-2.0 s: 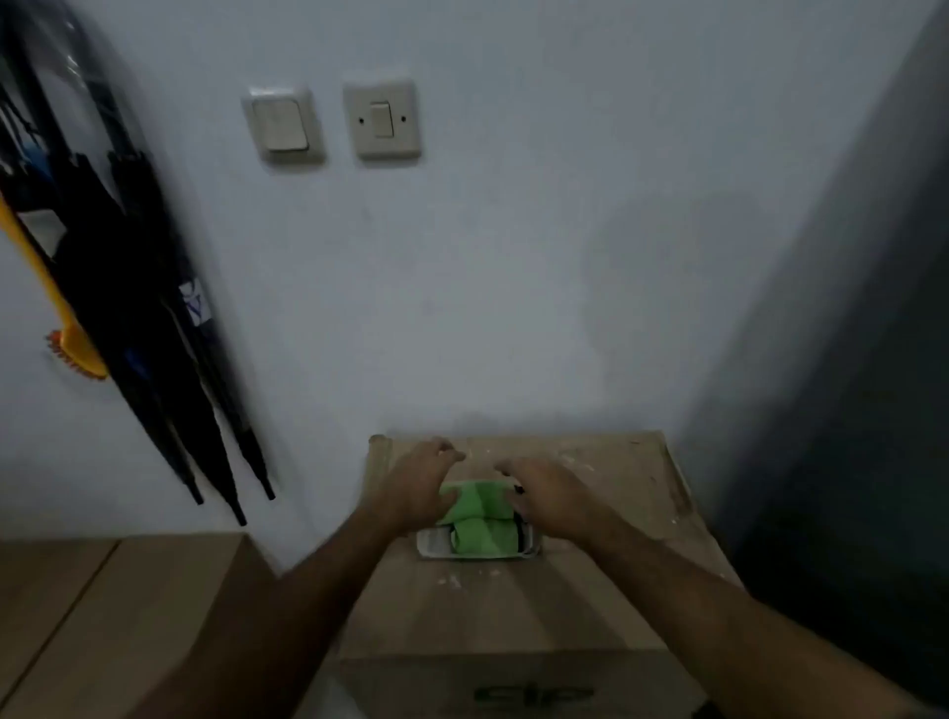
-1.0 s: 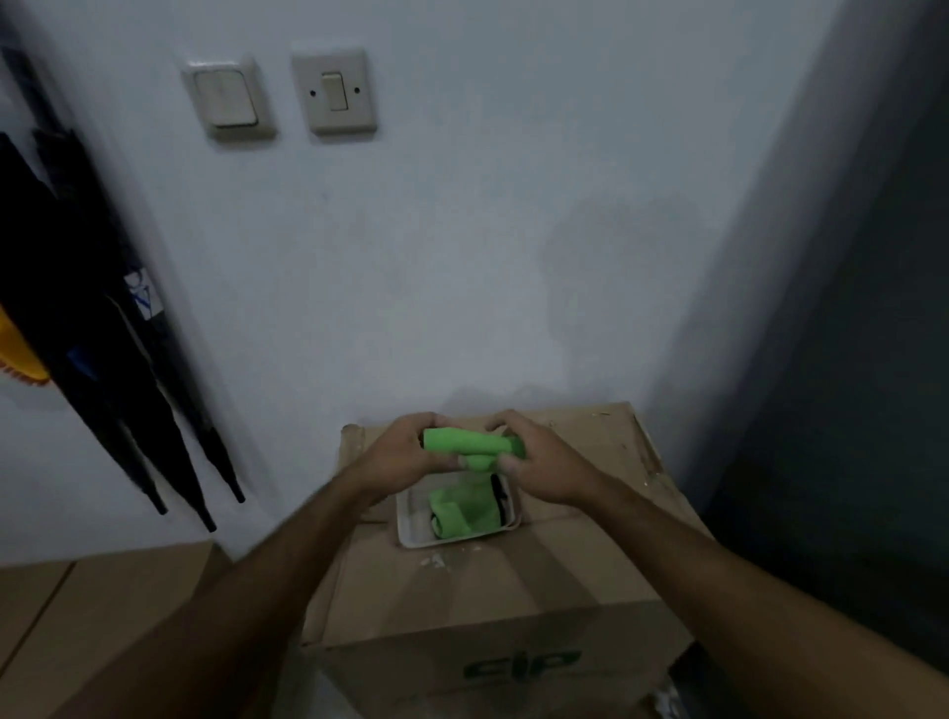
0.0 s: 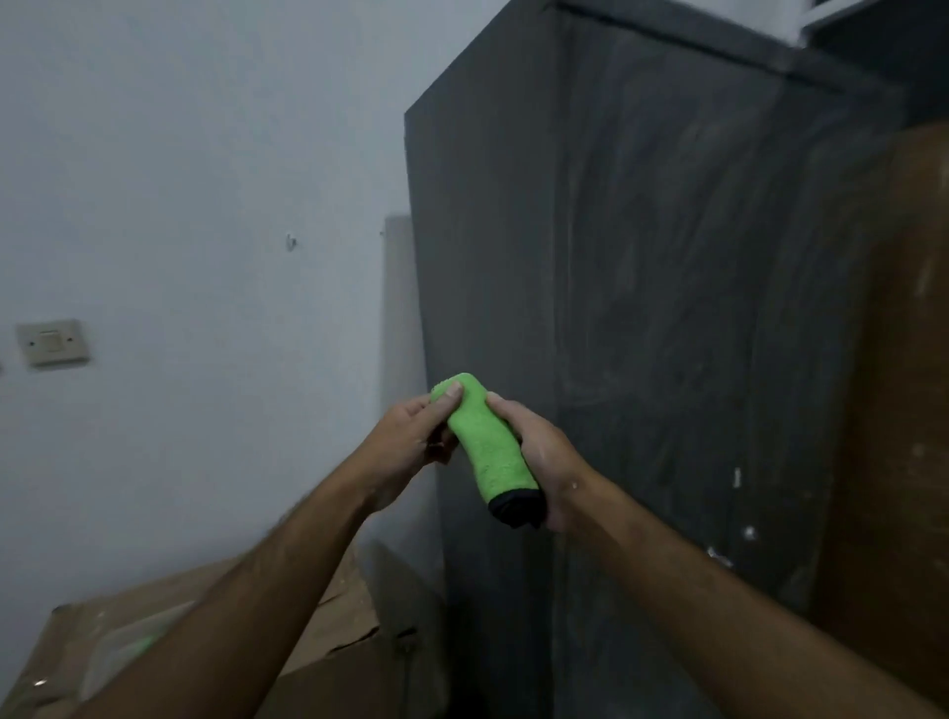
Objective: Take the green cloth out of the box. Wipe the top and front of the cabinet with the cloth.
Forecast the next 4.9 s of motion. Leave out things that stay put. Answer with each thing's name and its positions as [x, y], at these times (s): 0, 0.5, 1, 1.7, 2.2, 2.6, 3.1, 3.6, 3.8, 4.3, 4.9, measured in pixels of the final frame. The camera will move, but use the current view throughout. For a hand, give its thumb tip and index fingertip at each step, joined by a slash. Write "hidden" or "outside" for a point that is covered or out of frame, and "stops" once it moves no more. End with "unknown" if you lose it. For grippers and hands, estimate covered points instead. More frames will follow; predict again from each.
green cloth with black trim: [491, 448] [645, 221] outside outside [644, 38] [665, 48] [704, 69] [750, 19] [751, 80] [796, 84] [790, 72]
left hand: [469, 382]/[470, 418] [572, 162]/[581, 184] outside/[565, 5] [562, 19]/outside [583, 55]/outside [578, 55]/outside [576, 59]/outside [644, 82]/[630, 21] [646, 90]/[637, 24] [645, 98]/[641, 23] [649, 145]/[636, 84]
right hand: [487, 402]/[465, 416] [656, 179]/[648, 194] [662, 25]/outside [622, 18]/outside [631, 77]/[614, 47] [650, 84]/[640, 54] [704, 85]/[685, 72] [730, 58]/[721, 20] [727, 118]/[710, 84] [779, 114]/[764, 80] [760, 109]/[751, 68]

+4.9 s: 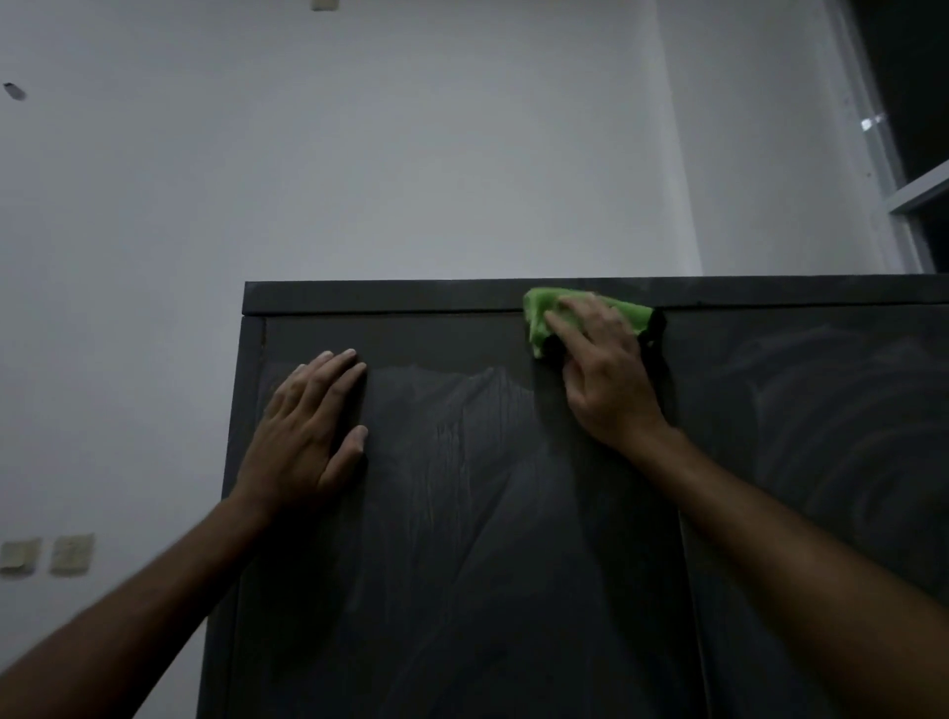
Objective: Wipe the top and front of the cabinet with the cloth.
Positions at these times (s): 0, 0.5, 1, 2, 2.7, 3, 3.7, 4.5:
green cloth with black trim: [587, 319] [631, 367] [730, 339] [732, 312] [791, 296] [842, 305] [911, 332] outside
left hand: [363, 423]/[357, 362] [371, 435]/[359, 369] [497, 463]/[484, 392] [619, 466]/[586, 394] stops
right hand: [572, 360]/[552, 318] [646, 399]/[602, 366] [736, 372]/[696, 334] [734, 347]/[690, 314] [812, 315]/[773, 292] [870, 329]/[830, 302] outside/[905, 332] outside

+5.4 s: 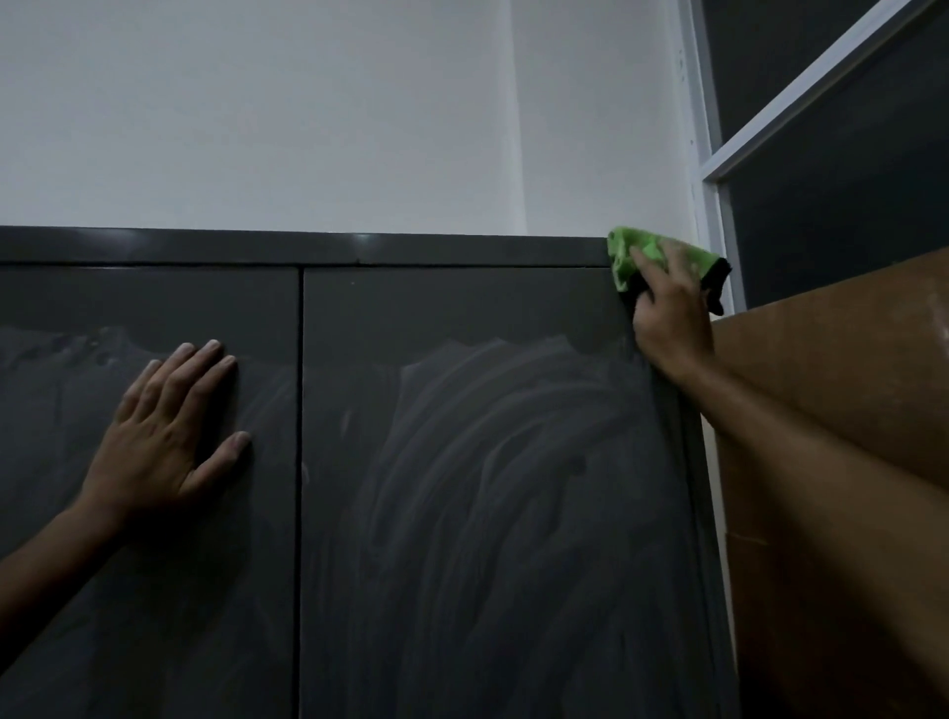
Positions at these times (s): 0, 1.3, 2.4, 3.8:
green cloth with black trim: [661, 264] [577, 402] [465, 388] [400, 412]
left hand: [244, 433]/[225, 356] [249, 430]/[225, 356] [238, 463]/[218, 389] [237, 466]/[217, 392]
right hand: [647, 294]/[631, 252] [576, 420]/[569, 384] [462, 402]/[447, 375] [406, 430]/[378, 418]

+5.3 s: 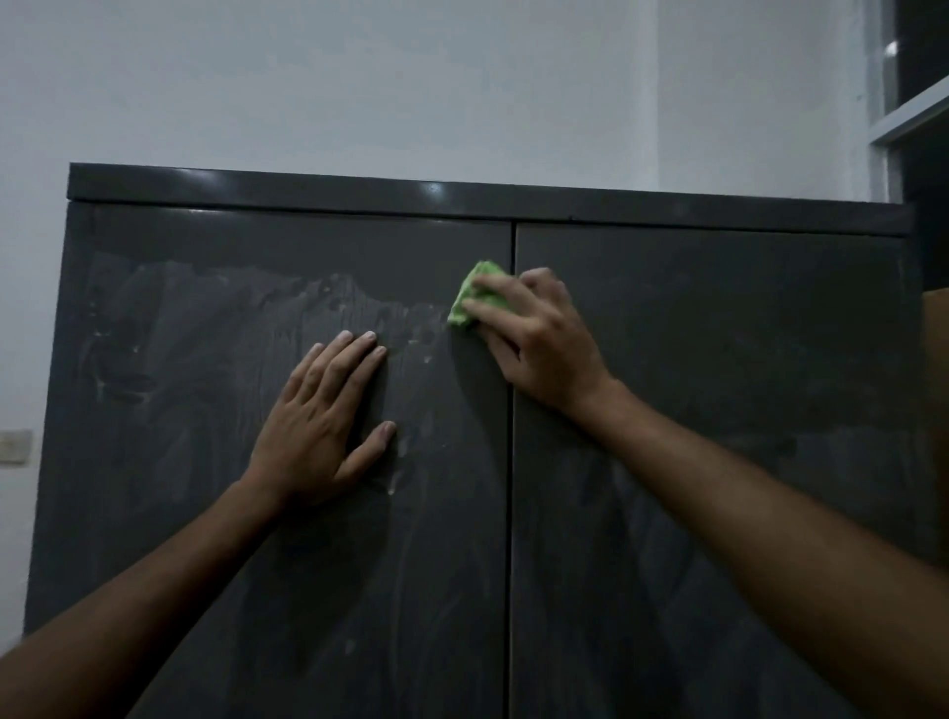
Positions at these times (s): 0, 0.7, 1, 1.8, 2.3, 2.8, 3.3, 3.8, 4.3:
green cloth with black trim: [485, 297] [427, 297] [381, 369] [384, 262] [296, 364] [273, 321] [234, 283] [163, 372] [166, 255]
left hand: [392, 421]/[374, 345] [330, 431]/[315, 353] [330, 430]/[311, 351] [247, 432]/[228, 353] [244, 436]/[221, 355] [209, 439]/[186, 362] [157, 447]/[149, 368] [141, 451]/[138, 402] [98, 432]/[87, 416]
right hand: [489, 324]/[467, 301] [434, 325]/[409, 299] [402, 390]/[366, 377] [386, 294]/[367, 266] [305, 393]/[277, 378] [291, 348]/[260, 337] [237, 323]/[213, 300] [184, 393]/[151, 381] [171, 285]/[152, 261]

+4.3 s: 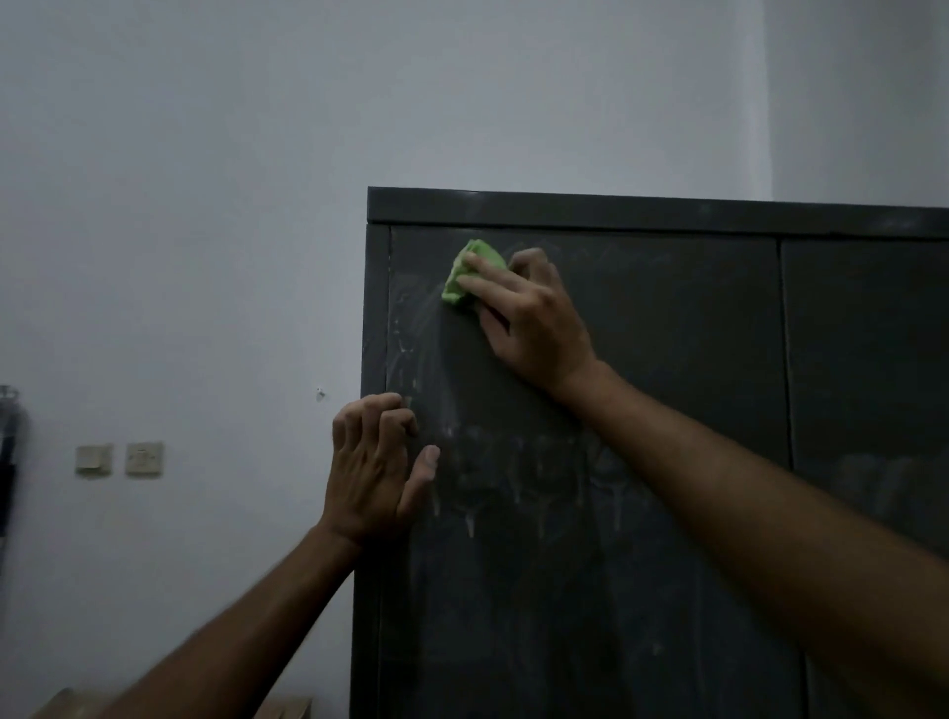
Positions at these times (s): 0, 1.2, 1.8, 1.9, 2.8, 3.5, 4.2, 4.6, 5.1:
green cloth with black trim: [477, 274] [379, 390] [427, 405] [425, 382] [530, 301] [604, 246] [719, 351] [510, 383] [470, 494]
left hand: [427, 445]/[409, 429] [386, 517]/[395, 450] [405, 371]/[408, 369] [407, 350]/[407, 345] [533, 339]/[558, 288] [604, 278]/[612, 226] [720, 387]/[748, 342] [523, 425]/[514, 365] [458, 538]/[489, 482]
right hand: [480, 303]/[460, 280] [393, 413]/[361, 396] [467, 366]/[458, 327] [461, 347]/[455, 321] [657, 325]/[654, 324] [775, 401]/[757, 368] [779, 407]/[767, 382] [719, 446]/[698, 414] [709, 447]/[689, 410]

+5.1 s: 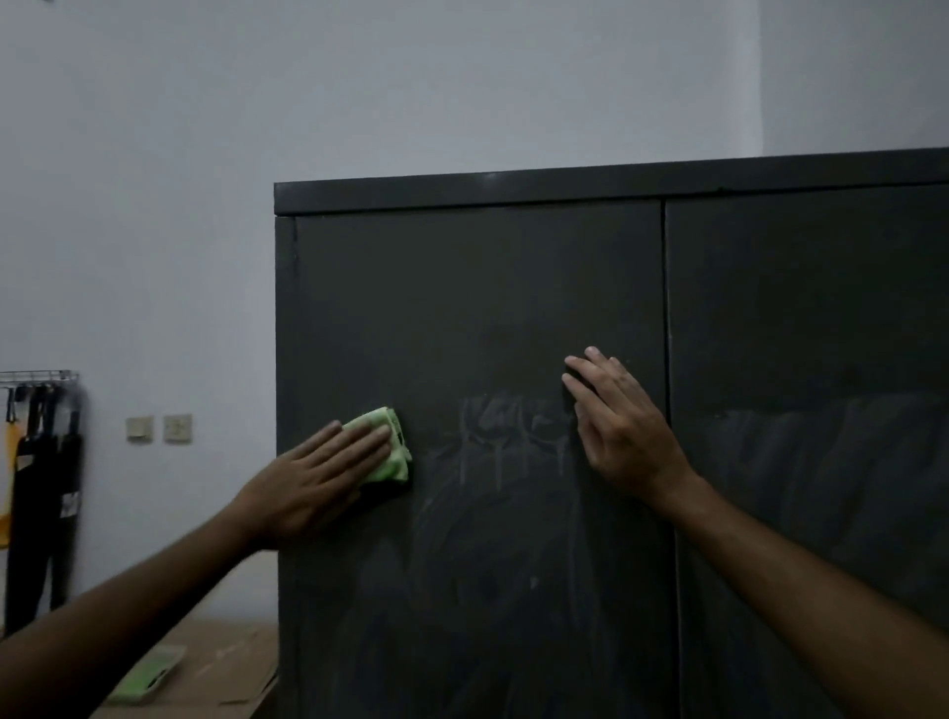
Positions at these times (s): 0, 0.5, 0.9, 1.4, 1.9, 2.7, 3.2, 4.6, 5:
green cloth with black trim: [368, 449] [348, 379] [392, 376] [486, 431] [538, 433] [584, 356] [684, 359] [809, 342] [885, 379]
left hand: [358, 486]/[384, 439] [346, 419]/[356, 365] [393, 417]/[397, 362] [484, 468]/[509, 423] [519, 458]/[550, 422] [582, 395]/[588, 341] [674, 400]/[703, 350] [814, 385]/[835, 329] [884, 425]/[912, 374]
right hand: [584, 406]/[570, 373] [577, 411]/[570, 372] [582, 415]/[569, 375] [640, 411]/[621, 377] [677, 411]/[652, 378] [729, 476]/[713, 436] [774, 496]/[772, 455] [913, 511]/[923, 473] [913, 526]/[917, 483]

